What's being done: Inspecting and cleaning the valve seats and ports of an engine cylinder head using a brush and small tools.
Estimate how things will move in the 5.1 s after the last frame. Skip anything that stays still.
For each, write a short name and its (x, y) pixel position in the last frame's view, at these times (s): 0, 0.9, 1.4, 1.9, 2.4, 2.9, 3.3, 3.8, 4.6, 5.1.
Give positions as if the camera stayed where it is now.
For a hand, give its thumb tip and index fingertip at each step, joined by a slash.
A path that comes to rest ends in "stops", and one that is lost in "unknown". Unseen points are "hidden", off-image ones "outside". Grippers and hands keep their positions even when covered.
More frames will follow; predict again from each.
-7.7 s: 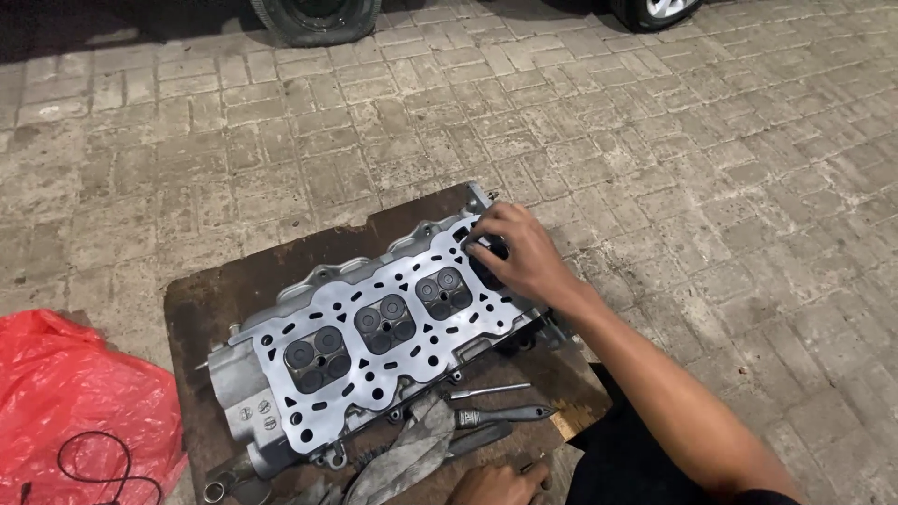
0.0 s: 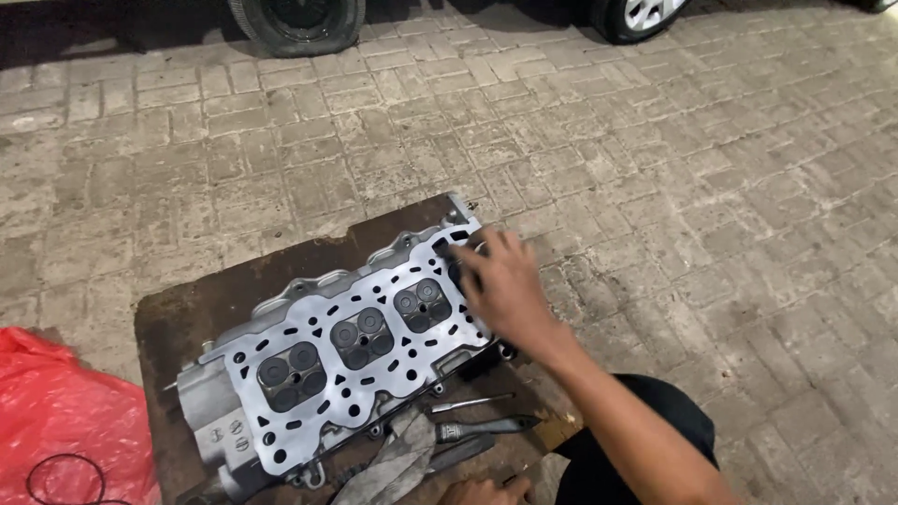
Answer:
small dark piece of sandpaper: (445, 252) (455, 260) (436, 258) (443, 263) (451, 258) (456, 249) (451, 246) (443, 263) (484, 250) (456, 265)
right hand: (468, 270)/(446, 245) (464, 260)/(453, 249) (455, 271)/(448, 262) (459, 267)/(450, 259) (451, 264)/(453, 240) (464, 255)/(453, 245) (456, 256)/(450, 254) (445, 273)/(439, 271) (479, 261)/(475, 254) (458, 272)/(453, 265)

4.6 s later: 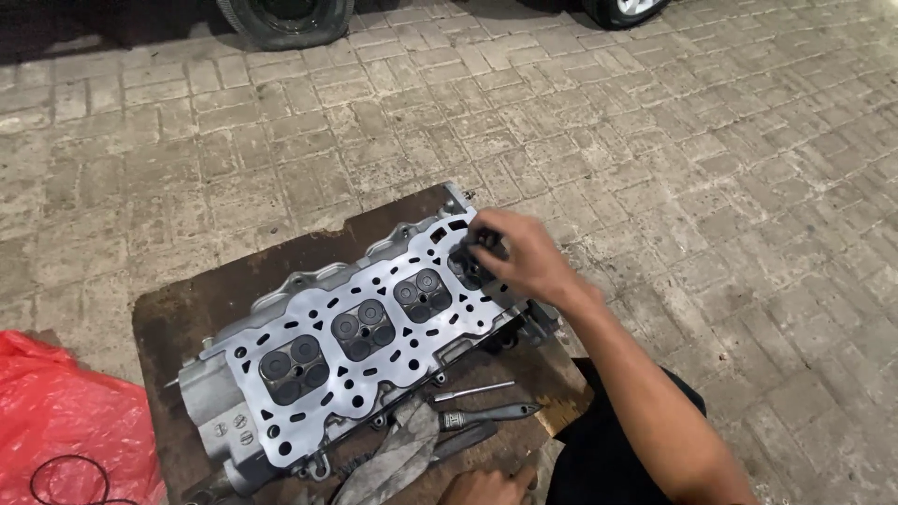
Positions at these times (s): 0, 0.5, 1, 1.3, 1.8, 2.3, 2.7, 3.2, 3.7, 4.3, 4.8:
small dark piece of sandpaper: (477, 240) (450, 255) (452, 249) (445, 251) (442, 255) (440, 253) (445, 252) (437, 250) (442, 250) stops
left hand: (519, 495)/(519, 472) (517, 502)/(512, 484) (521, 499)/(516, 483) (514, 499)/(513, 487) (513, 503)/(512, 482) outside/(517, 490) outside/(525, 489) (521, 493)/(519, 474) (525, 498)/(527, 466) (523, 495)/(519, 474) (512, 495)/(518, 473)
right hand: (472, 251)/(468, 244) (452, 263)/(446, 256) (449, 264)/(454, 257) (443, 266)/(446, 262) (438, 266)/(444, 262) (434, 265)/(444, 261) (442, 260)/(450, 257) (434, 261)/(441, 252) (439, 258)/(448, 255) stops

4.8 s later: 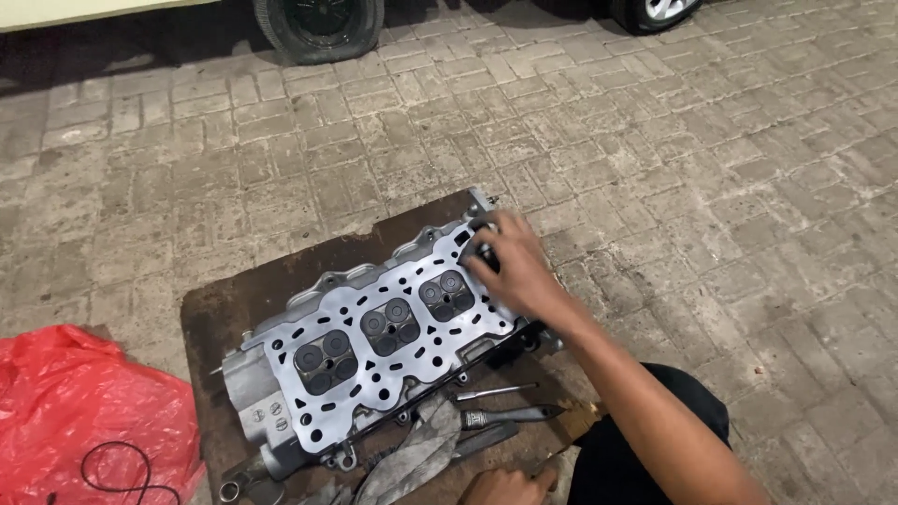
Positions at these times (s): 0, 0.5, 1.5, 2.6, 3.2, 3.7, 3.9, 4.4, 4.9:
small dark piece of sandpaper: (469, 251) (470, 252) (468, 279) (573, 237) (594, 229) (534, 264) (493, 299) (487, 299) (497, 291)
left hand: (533, 495)/(539, 474) (533, 496)/(537, 477) (528, 496)/(533, 477) (525, 504)/(530, 495) outside outside outside outside outside
right hand: (463, 264)/(472, 260) (465, 265)/(475, 260) (467, 290)/(477, 284) (572, 251)/(565, 232) (590, 238)/(589, 229) (532, 281)/(523, 253) (492, 314)/(489, 304) (483, 316)/(483, 304) (500, 301)/(499, 290)

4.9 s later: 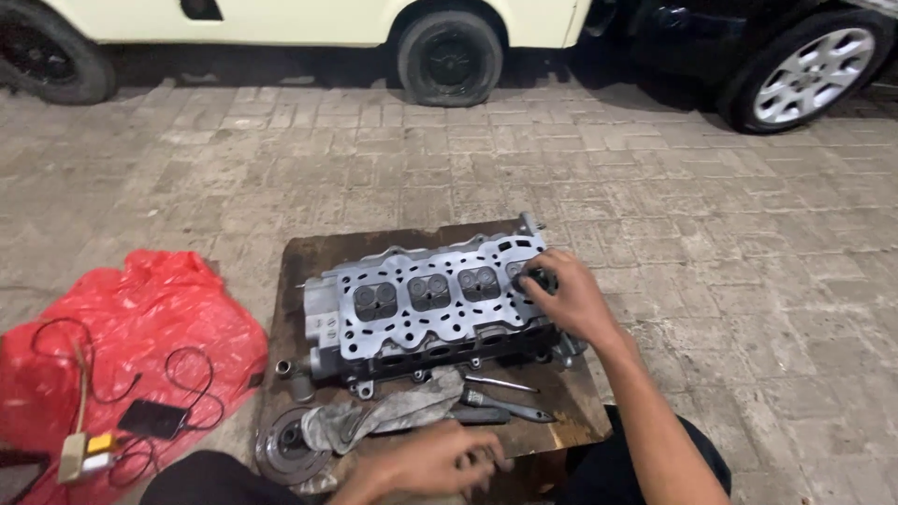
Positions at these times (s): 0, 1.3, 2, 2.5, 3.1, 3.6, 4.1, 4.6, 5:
small dark piece of sandpaper: (525, 276) (543, 263) (549, 263) (548, 264) (543, 265) (555, 258) (549, 263) stops
dirty grey rag: (386, 414) (435, 377) (508, 317) (488, 340) (491, 345) (487, 328) (488, 326) (451, 323) (439, 327)
left hand: (484, 469)/(500, 467) (457, 305)/(443, 303) (512, 319)/(509, 296) (503, 292)/(494, 276) (518, 305)/(508, 301) (514, 278)/(507, 274) (519, 272)/(511, 262) (428, 313)/(414, 304) (415, 332)/(411, 312)
right hand: (525, 285)/(527, 277) (544, 272)/(542, 263) (550, 271)/(548, 260) (551, 272)/(546, 263) (548, 273)/(543, 263) (558, 265)/(553, 258) stops

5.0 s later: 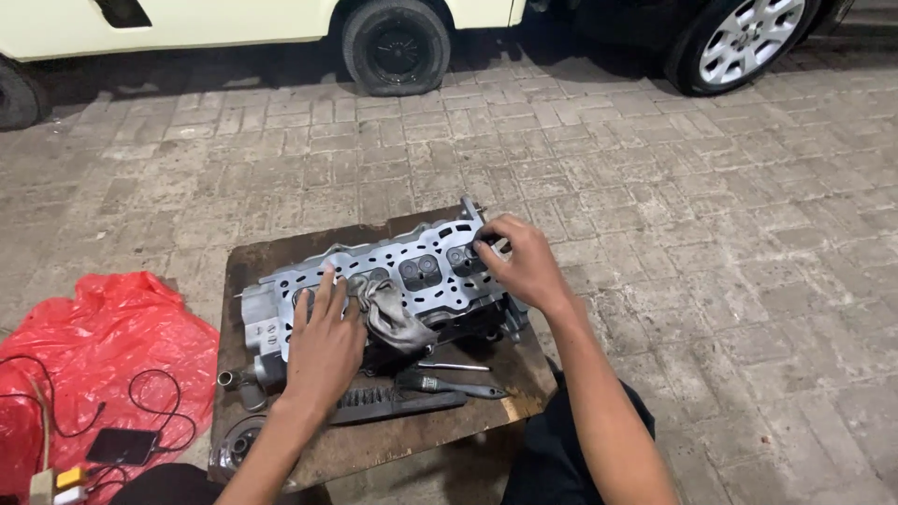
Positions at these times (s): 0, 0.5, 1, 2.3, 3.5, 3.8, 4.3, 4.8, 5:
small dark piece of sandpaper: (480, 241) (509, 221) (516, 219) (492, 229) (499, 221) (517, 217) (508, 231) (505, 234) (505, 238)
dirty grey rag: (390, 314) (366, 348) (323, 405) (374, 391) stops
left hand: (357, 320)/(354, 302) (321, 379)/(313, 353) (246, 457)/(242, 445) unknown
right hand: (483, 243)/(479, 238) (509, 224)/(508, 219) (521, 230)/(513, 218) (501, 227)/(499, 222) (492, 229)/(494, 227) (518, 218)/(517, 211) (501, 240)/(503, 232) (499, 239)/(502, 240) (498, 243)/(504, 246)

